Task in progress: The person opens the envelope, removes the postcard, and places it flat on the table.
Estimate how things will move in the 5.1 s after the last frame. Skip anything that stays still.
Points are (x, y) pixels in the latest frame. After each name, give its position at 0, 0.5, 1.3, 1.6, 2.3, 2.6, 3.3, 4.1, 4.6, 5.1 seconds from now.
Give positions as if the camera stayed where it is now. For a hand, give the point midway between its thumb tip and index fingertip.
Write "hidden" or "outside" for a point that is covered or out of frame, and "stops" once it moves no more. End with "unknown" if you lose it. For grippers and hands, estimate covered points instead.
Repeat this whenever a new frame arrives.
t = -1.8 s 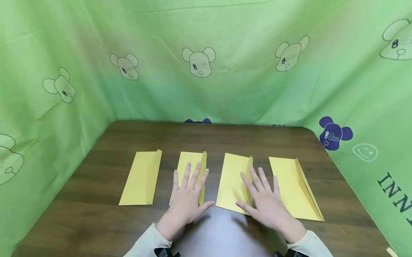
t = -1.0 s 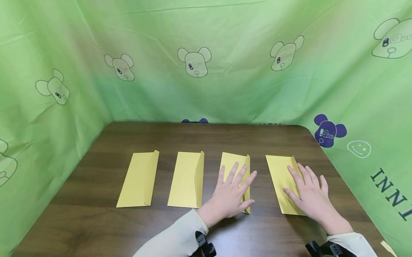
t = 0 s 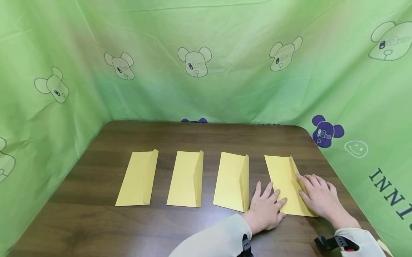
right hand: (308, 183) (320, 182) (319, 186) (319, 187) (314, 186) (311, 186) (312, 186) (314, 190) (313, 190) (310, 191)

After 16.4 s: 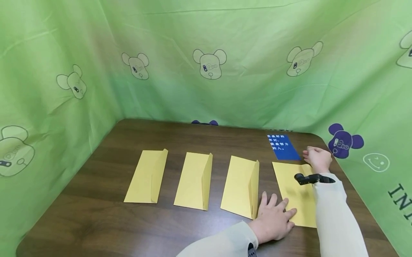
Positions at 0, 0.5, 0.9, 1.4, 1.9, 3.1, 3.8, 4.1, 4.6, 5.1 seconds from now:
left hand: (308, 217) (309, 218) (306, 209) (270, 190) (243, 191) (240, 198) stops
right hand: (319, 148) (313, 142) (309, 145) (294, 159) (272, 179) (270, 200) (275, 203) (273, 202) (269, 203) (269, 203)

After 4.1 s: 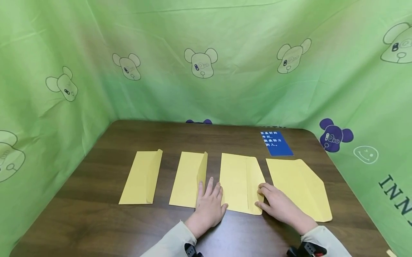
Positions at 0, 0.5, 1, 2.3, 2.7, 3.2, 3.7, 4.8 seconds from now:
right hand: (267, 198) (263, 199) (263, 199) (263, 199) (266, 198) (264, 200) (263, 196) (271, 181)

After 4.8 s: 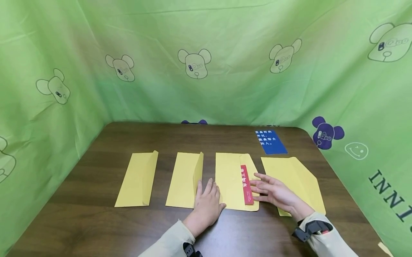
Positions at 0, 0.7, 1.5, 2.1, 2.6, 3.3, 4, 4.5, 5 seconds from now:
red postcard with white text: (247, 185) (247, 185) (247, 184) (251, 184) (256, 184) (264, 178) (249, 156) (241, 143) (236, 137)
right hand: (266, 179) (260, 189) (260, 188) (268, 187) (279, 186) (290, 182) (272, 159) (265, 148) (258, 141)

